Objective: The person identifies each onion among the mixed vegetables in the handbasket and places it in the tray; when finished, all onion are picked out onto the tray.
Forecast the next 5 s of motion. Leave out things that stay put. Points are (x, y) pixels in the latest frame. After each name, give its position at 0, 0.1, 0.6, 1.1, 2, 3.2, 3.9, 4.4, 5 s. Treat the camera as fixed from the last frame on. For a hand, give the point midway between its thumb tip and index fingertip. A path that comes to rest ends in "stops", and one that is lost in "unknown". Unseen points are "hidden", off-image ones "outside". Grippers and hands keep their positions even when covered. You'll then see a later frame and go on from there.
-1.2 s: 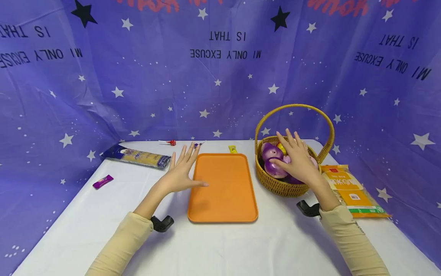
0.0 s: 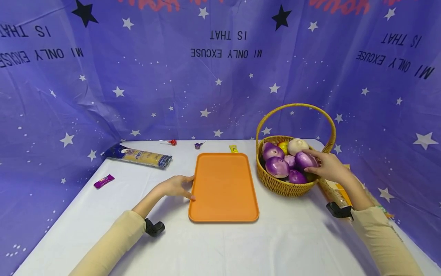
purple onion: (306, 160) (305, 158) (289, 151) (253, 153) (209, 156) (204, 158) stops
right hand: (304, 160) (303, 158) (287, 151) (251, 154) (207, 155) (202, 157) (206, 155) (225, 160) (272, 167)

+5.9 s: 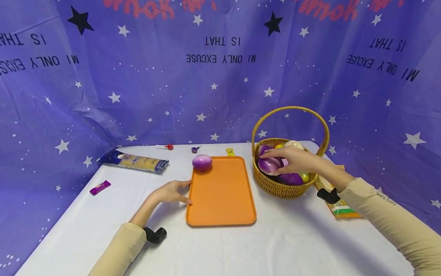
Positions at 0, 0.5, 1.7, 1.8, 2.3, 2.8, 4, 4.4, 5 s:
purple onion: (269, 164) (234, 171) (223, 161) (222, 161) (222, 161) (220, 166) stops
purple onion: (269, 156) (269, 156) (269, 156) (269, 156) (269, 156) hidden (268, 158) (268, 157) (256, 158)
right hand: (267, 167) (230, 173) (219, 158) (219, 158) (217, 158) (242, 162) (267, 158) (265, 157) (255, 159)

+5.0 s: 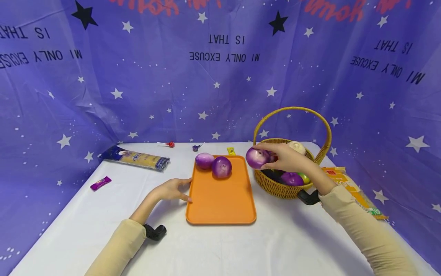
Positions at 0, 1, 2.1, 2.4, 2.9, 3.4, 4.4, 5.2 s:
purple onion: (258, 158) (208, 175) stops
white onion: (296, 147) (296, 147) (296, 147) (296, 147) (295, 149) (294, 150) (291, 144) (262, 163)
right hand: (257, 159) (205, 178) (206, 173) (216, 168) (263, 152) (287, 143) (288, 144) (260, 164)

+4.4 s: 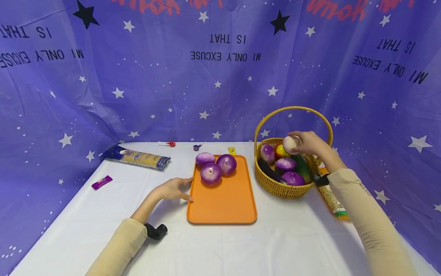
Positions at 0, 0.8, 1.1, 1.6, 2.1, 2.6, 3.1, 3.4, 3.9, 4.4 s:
white onion: (292, 144) (263, 163) (243, 174) (234, 174) (233, 170) stops
right hand: (289, 144) (261, 164) (240, 175) (230, 172) (230, 168) (230, 166) (250, 158) (266, 149) stops

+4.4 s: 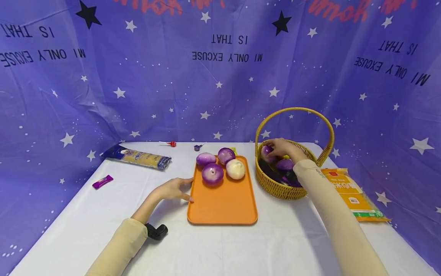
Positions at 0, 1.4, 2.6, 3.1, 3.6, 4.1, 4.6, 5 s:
purple onion: (268, 153) (259, 161) (239, 181) (234, 184) stops
right hand: (264, 151) (260, 159) (238, 178) (247, 174) (270, 163) (281, 162) stops

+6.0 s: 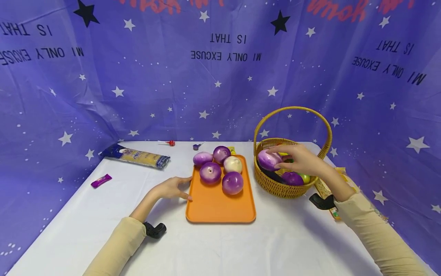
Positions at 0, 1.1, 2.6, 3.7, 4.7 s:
purple onion: (270, 160) (210, 189) stops
purple onion: (292, 179) (292, 179) (292, 179) (291, 178) (268, 166)
right hand: (271, 160) (208, 189) (272, 168) (285, 179) (266, 164)

